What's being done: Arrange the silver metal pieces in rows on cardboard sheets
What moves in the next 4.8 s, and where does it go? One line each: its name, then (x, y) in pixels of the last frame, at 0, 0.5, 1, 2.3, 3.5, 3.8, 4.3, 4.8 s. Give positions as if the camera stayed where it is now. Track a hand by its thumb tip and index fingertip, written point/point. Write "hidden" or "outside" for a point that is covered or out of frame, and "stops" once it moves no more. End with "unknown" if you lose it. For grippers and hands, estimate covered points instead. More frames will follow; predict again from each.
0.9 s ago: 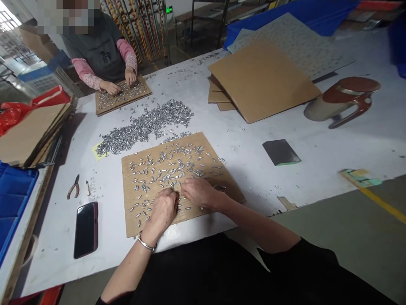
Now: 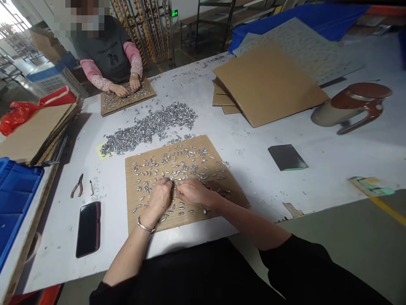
left hand: (168, 187)/(172, 192) (169, 192)/(171, 197) (166, 188)/(170, 191) (143, 197)/(146, 198) (150, 193)/(155, 195) (152, 197)/(156, 200) (134, 198)/(138, 200) (146, 191)/(148, 194)
right hand: (179, 193)/(181, 196) (180, 183)/(180, 184) (182, 185)/(184, 188) (160, 196)/(162, 199) (164, 192)/(167, 194) (161, 186)/(164, 188) (148, 189)/(152, 190) (159, 189)/(161, 192)

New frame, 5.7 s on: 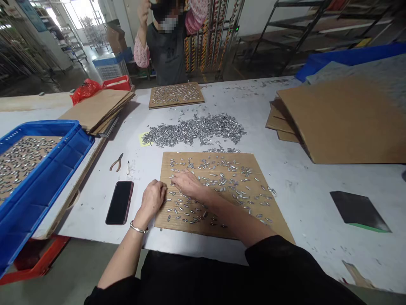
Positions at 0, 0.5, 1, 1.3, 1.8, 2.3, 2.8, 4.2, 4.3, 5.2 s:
left hand: (164, 187)/(166, 189) (169, 182)/(171, 185) (162, 195)/(163, 197) (162, 203)/(164, 206) (164, 204)/(165, 206) (163, 184)/(166, 185) (166, 178)/(169, 181) (162, 166)/(165, 167) (155, 159)/(156, 158) (171, 167)/(172, 167)
right hand: (175, 183)/(174, 186) (178, 184)/(179, 187) (178, 193)/(180, 196) (193, 185)/(193, 191) (200, 188)/(200, 193) (188, 179)/(188, 182) (175, 174)/(174, 176) (208, 162)/(206, 166) (226, 150)/(221, 152) (197, 171)/(196, 174)

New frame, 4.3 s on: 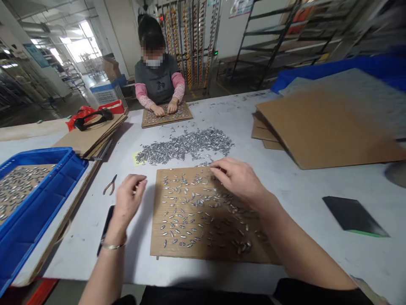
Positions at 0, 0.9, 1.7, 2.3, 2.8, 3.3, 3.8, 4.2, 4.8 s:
left hand: (145, 182)/(147, 180) (164, 186)/(166, 186) (163, 187)/(161, 191) (162, 188)/(161, 190) (162, 186)/(161, 190) (163, 183)/(163, 186) (164, 183)/(167, 184) (164, 184)/(167, 186) (161, 181)/(163, 183)
right hand: (212, 167)/(208, 169) (190, 189)/(189, 191) (185, 189)/(186, 194) (182, 189)/(184, 193) (182, 193)/(184, 195) (182, 187)/(179, 188) (182, 184)/(183, 186) (180, 181)/(181, 183) (176, 177)/(176, 179)

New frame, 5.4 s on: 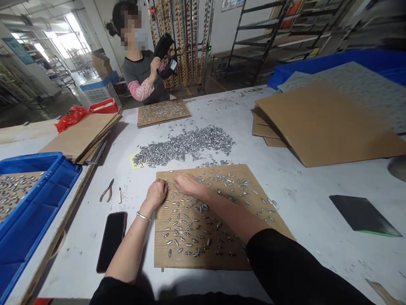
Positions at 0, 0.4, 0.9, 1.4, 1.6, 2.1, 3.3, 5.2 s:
silver metal piece: hidden hidden hidden hidden hidden hidden (200, 203) (196, 195)
left hand: (165, 185)/(166, 189) (159, 182)/(161, 184) (160, 183)/(163, 185) (157, 185)/(160, 187) (153, 186)/(156, 187) (101, 217)/(100, 218) (159, 239)/(160, 233) (156, 241)/(162, 240)
right hand: (177, 184)/(178, 187) (174, 182)/(175, 185) (168, 179)/(170, 181) (170, 180)/(171, 181) (171, 178)/(172, 179) (171, 183)/(171, 182) (202, 201)/(201, 203) (196, 196)/(198, 198)

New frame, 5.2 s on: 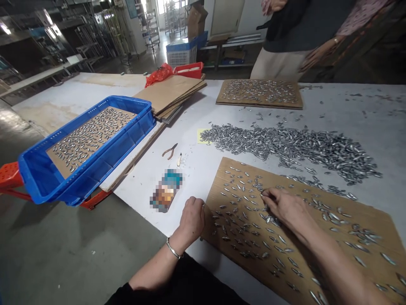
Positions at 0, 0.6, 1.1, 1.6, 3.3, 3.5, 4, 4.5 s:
silver metal piece: (263, 194) (296, 221) (337, 252) (271, 180) hidden hidden hidden hidden
left hand: (201, 207)/(206, 209) (200, 204)/(206, 207) (217, 185)/(218, 186) (242, 170)/(242, 173) (231, 152)/(230, 157) (226, 148)/(225, 152) (224, 159)/(228, 162) (226, 156)/(229, 158)
right hand: (263, 195)/(263, 199) (305, 224)/(300, 223) (348, 258)/(333, 254) (275, 183)/(268, 184) (261, 175)/(259, 178) (257, 166)/(254, 168) (244, 153)/(240, 153) (244, 159)/(240, 161)

